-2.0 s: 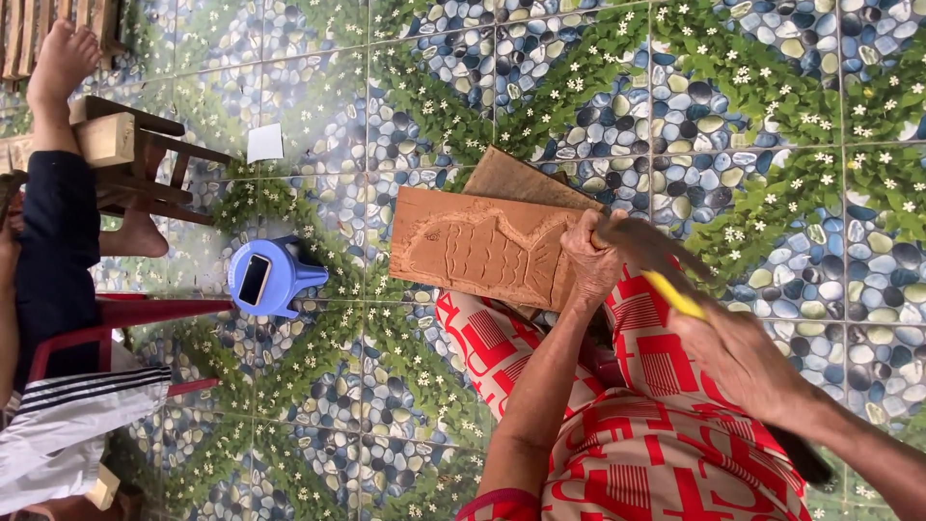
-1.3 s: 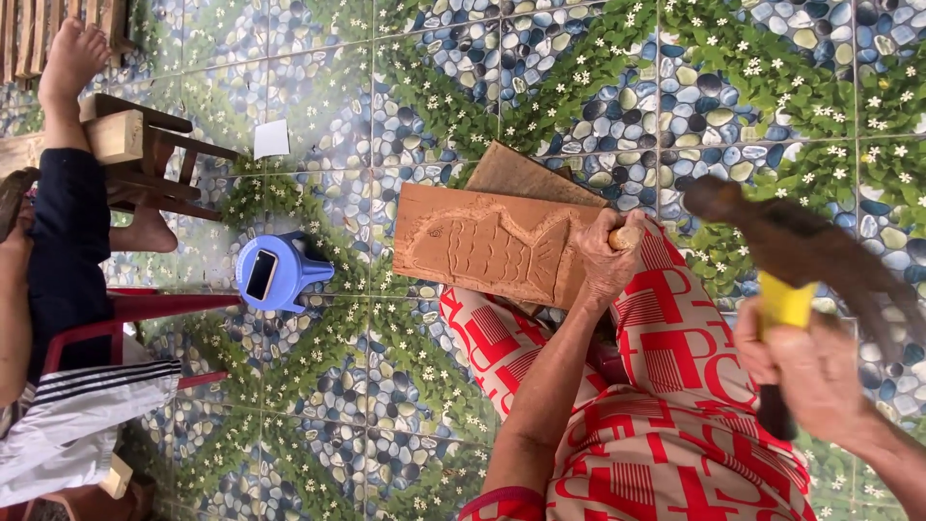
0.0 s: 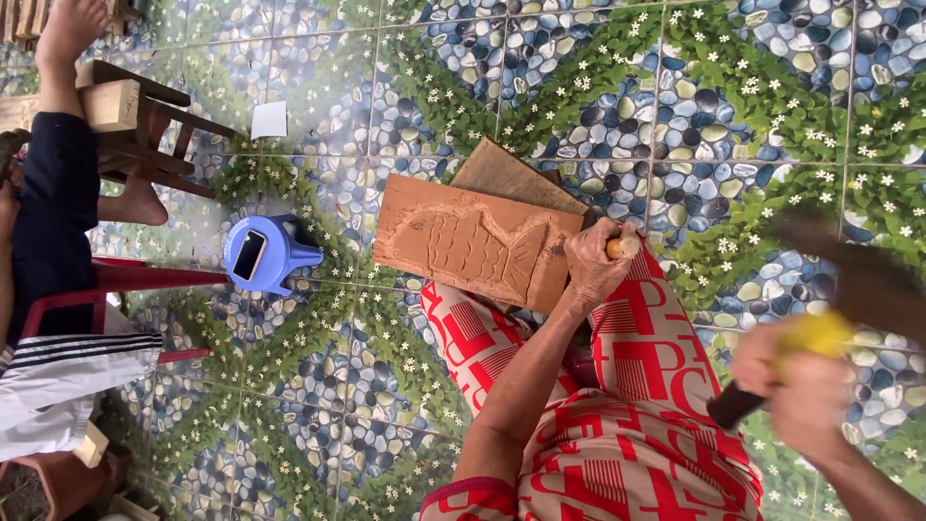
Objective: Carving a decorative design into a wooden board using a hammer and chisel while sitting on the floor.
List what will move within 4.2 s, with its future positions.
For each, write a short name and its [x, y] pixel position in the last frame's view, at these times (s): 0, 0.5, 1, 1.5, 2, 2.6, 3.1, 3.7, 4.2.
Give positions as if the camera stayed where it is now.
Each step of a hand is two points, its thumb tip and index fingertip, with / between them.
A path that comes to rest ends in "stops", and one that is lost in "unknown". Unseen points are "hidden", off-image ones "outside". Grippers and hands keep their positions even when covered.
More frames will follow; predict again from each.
claw hammer with yellow and black handle: [810, 340] [761, 323] [729, 333] [715, 327] [751, 335] [702, 342] [720, 338] [749, 346] [768, 355]
wooden-handled chisel: [602, 249] [606, 262] [599, 252] [600, 253] [501, 224] [480, 241] [598, 264] [602, 265] [598, 256]
left hand: [631, 227]/[617, 243] [648, 242]/[635, 260] [639, 230]/[626, 243] [635, 231]/[622, 243] [503, 186]/[498, 205] [457, 206]/[460, 237] [639, 249]/[624, 264] [636, 248]/[621, 265] [632, 244]/[622, 251]
right hand: [756, 351]/[759, 386] [764, 339]/[735, 362] [717, 351]/[719, 370] [706, 341]/[700, 357] [741, 350]/[726, 373] [699, 358]/[682, 373] [695, 354]/[690, 362] [717, 365]/[714, 376] [727, 365]/[731, 385]

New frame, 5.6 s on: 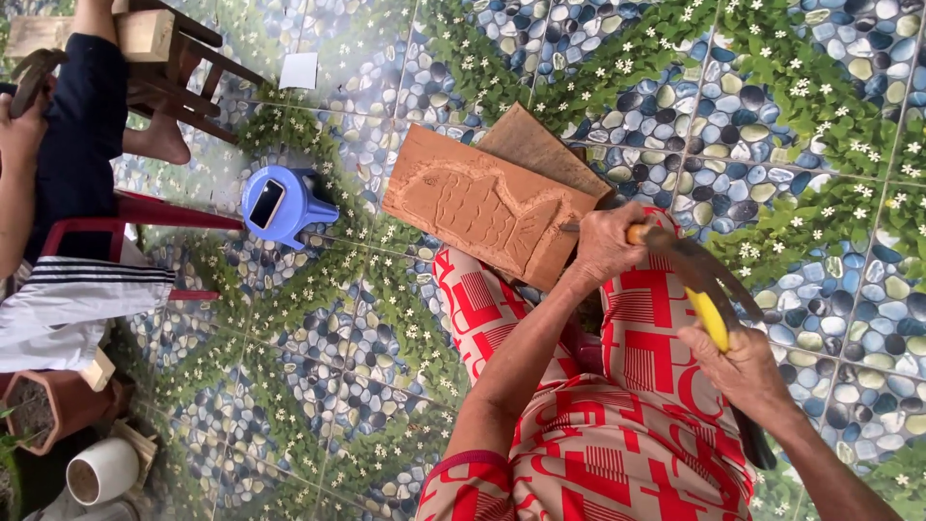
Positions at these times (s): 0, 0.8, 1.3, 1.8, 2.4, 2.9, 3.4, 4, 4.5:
claw hammer with yellow and black handle: [715, 330] [735, 332] [735, 327] [748, 327] [662, 306] [644, 284] [658, 287] [646, 289] [646, 285]
wooden-handled chisel: [609, 232] [613, 234] [616, 241] [403, 189] [409, 212] [411, 260] [416, 259] [523, 163] [580, 152]
wooden board with fish carving: [489, 207] [489, 207] [489, 207] [487, 205] [498, 205] [505, 215] stops
left hand: [643, 225]/[632, 234] [655, 231]/[645, 233] [654, 241]/[647, 237] [415, 186]/[395, 171] [426, 211]/[404, 200] [433, 257]/[413, 254] [430, 257]/[414, 257] [546, 137]/[537, 150] [617, 128]/[604, 143]
right hand: [696, 343]/[695, 356] [713, 345]/[718, 361] [709, 334]/[712, 346] [717, 338]/[720, 351] [630, 270]/[635, 288] [612, 255]/[620, 269] [634, 246]/[631, 252] [622, 259]/[624, 266] [623, 259]/[626, 269]

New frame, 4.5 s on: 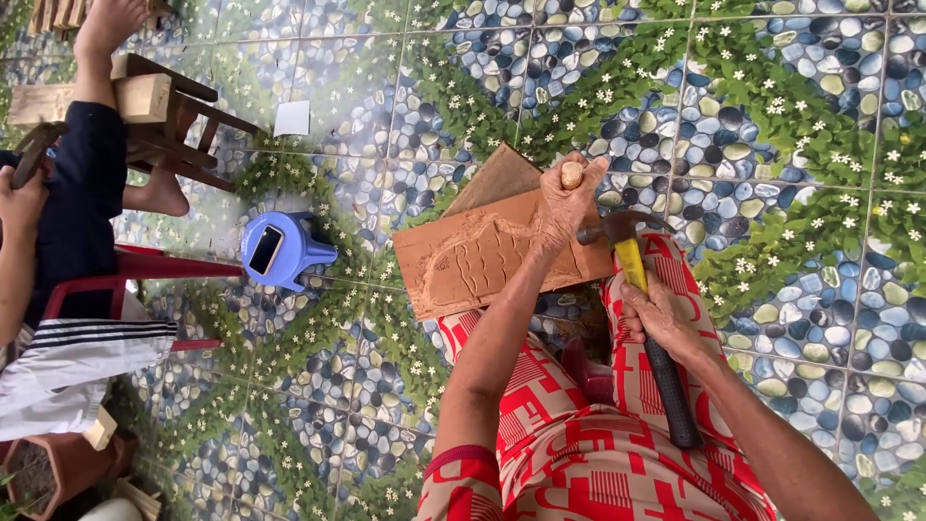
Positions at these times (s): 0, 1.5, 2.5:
claw hammer with yellow and black handle: [647, 311] [827, 265] [784, 246]
wooden-handled chisel: [570, 185] [626, 202] [623, 197]
left hand: [604, 161]/[592, 176] [655, 172]/[638, 193] [651, 173]/[637, 189]
right hand: [621, 286]/[625, 296] [792, 274]/[791, 265] [752, 257]/[747, 251]

